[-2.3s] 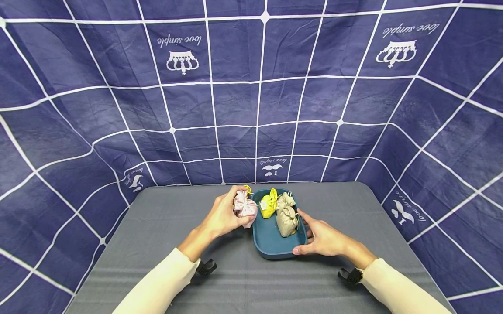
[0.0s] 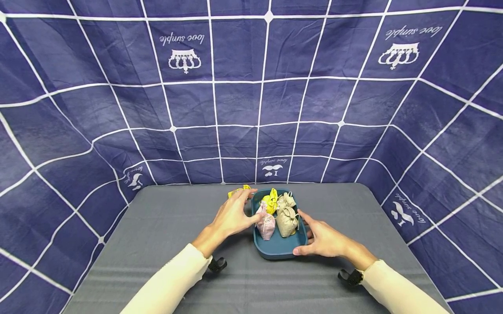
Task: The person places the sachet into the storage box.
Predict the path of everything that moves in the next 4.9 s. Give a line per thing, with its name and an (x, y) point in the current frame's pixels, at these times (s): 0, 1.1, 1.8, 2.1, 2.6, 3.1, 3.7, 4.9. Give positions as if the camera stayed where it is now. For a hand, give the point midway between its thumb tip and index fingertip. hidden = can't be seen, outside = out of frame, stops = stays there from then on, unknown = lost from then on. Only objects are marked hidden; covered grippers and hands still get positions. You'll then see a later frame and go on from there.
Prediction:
yellow sachet with white flower: (237, 191) (237, 191) (242, 194) (242, 194) (242, 194) (240, 193) (238, 193) (248, 201)
left hand: (257, 204) (241, 195) (243, 196) (243, 196) (242, 197) (241, 195) (240, 192) (249, 199)

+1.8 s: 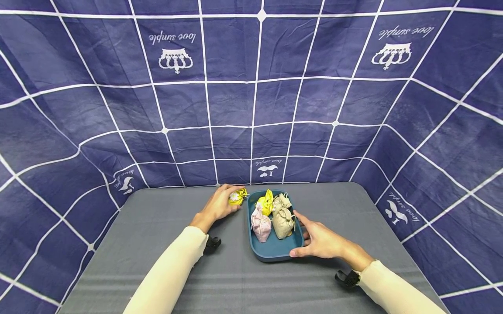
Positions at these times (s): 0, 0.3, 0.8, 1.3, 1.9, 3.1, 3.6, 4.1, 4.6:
yellow sachet with white flower: (237, 197) (237, 198) (237, 197) (235, 196) (233, 195) (243, 204) (255, 210) (266, 220) (273, 224)
left hand: (238, 198) (237, 198) (237, 199) (236, 196) (235, 194) (244, 201) (255, 208) (270, 218) (276, 224)

